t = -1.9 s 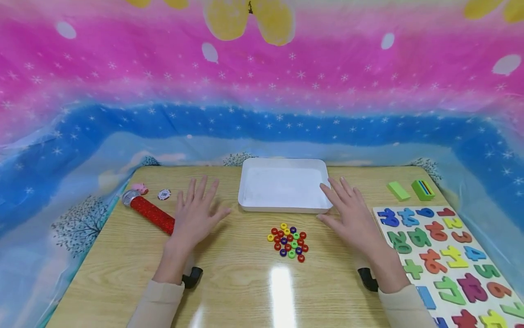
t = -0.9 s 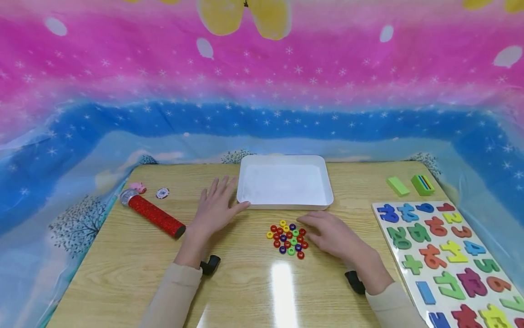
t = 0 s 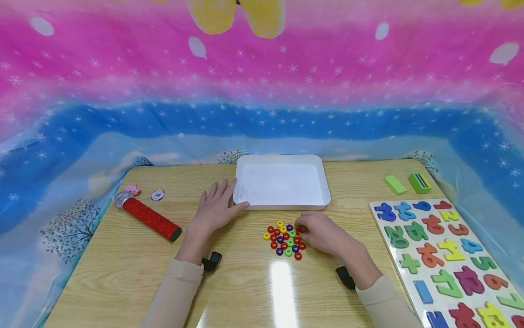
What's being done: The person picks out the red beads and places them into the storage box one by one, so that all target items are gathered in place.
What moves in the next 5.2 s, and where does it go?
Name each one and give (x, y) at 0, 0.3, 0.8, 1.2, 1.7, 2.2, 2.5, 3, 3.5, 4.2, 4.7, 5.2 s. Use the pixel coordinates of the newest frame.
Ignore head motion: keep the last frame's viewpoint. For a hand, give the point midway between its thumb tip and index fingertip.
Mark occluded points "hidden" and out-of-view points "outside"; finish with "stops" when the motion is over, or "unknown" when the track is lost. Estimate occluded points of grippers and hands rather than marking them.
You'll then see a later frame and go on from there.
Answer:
red bead: (299, 232) (299, 232) (299, 216) (297, 198) (291, 191) (282, 189) stops
right hand: (298, 232) (298, 232) (299, 218) (296, 200) (291, 192) (283, 191) (284, 191) (281, 190) (271, 208) (268, 228) stops

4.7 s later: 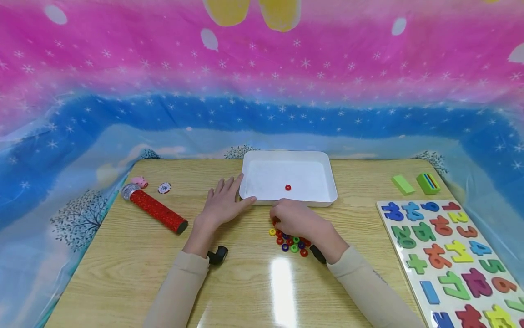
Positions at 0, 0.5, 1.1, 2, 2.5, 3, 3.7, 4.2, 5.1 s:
red bead: (275, 224) (274, 221) (274, 214) (293, 184) (297, 186) stops
right hand: (276, 225) (277, 224) (275, 219) (294, 187) (296, 188) (295, 185) (294, 186) (287, 201) (283, 226)

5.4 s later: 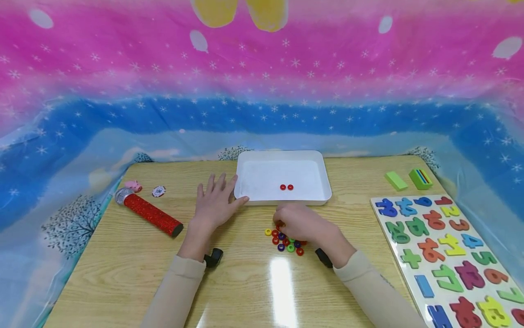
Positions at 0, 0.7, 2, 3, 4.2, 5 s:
red bead: (278, 227) (277, 226) (287, 193) (297, 186) stops
right hand: (280, 227) (279, 230) (286, 194) (298, 186) (289, 192) (271, 229)

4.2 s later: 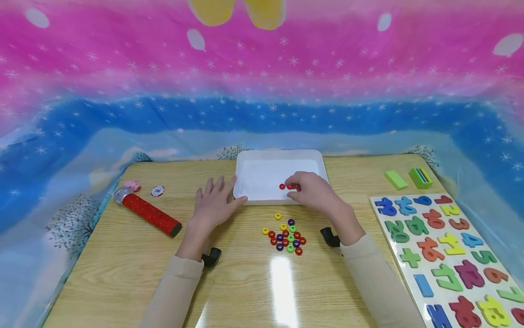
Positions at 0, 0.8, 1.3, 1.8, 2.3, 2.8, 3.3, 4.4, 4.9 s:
red bead: (272, 234) (272, 234) (271, 232) (269, 231) (274, 218) (288, 196) (302, 182) stops
right hand: (288, 191) (270, 229) (271, 234) (271, 232) (273, 222) (287, 199) (301, 184) (304, 184) (290, 191)

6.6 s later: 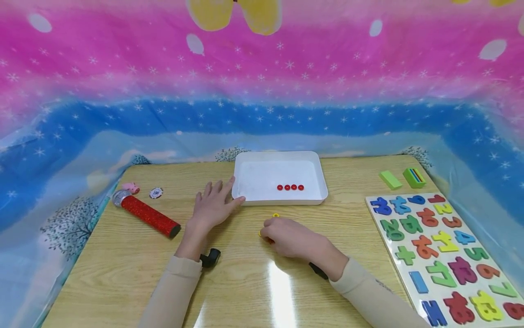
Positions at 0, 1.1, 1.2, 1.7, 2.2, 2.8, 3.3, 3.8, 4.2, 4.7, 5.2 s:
red bead: hidden (262, 197) (259, 194) (270, 194) (281, 195) stops
red bead: (284, 233) (284, 233) (284, 233) (284, 233) (284, 233) (283, 232) (282, 231) (280, 229) (277, 212) (273, 186) (270, 186)
right hand: (274, 242) (265, 192) (266, 192) (268, 191) (270, 196) (277, 228) (283, 234) (282, 232) (277, 217) (272, 190) (270, 188)

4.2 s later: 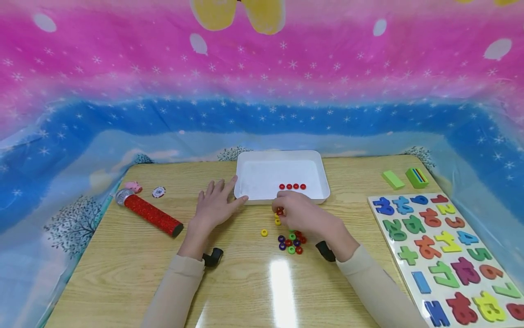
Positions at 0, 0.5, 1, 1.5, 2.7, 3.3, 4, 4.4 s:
red bead: (279, 211) (276, 186) (273, 185) (273, 188) stops
red bead: (299, 235) (299, 235) (299, 235) (299, 235) (299, 235) (300, 235) (297, 218) (295, 197)
right hand: (279, 217) (274, 190) (272, 188) (273, 188) (293, 224) (300, 236) (295, 221) (295, 199)

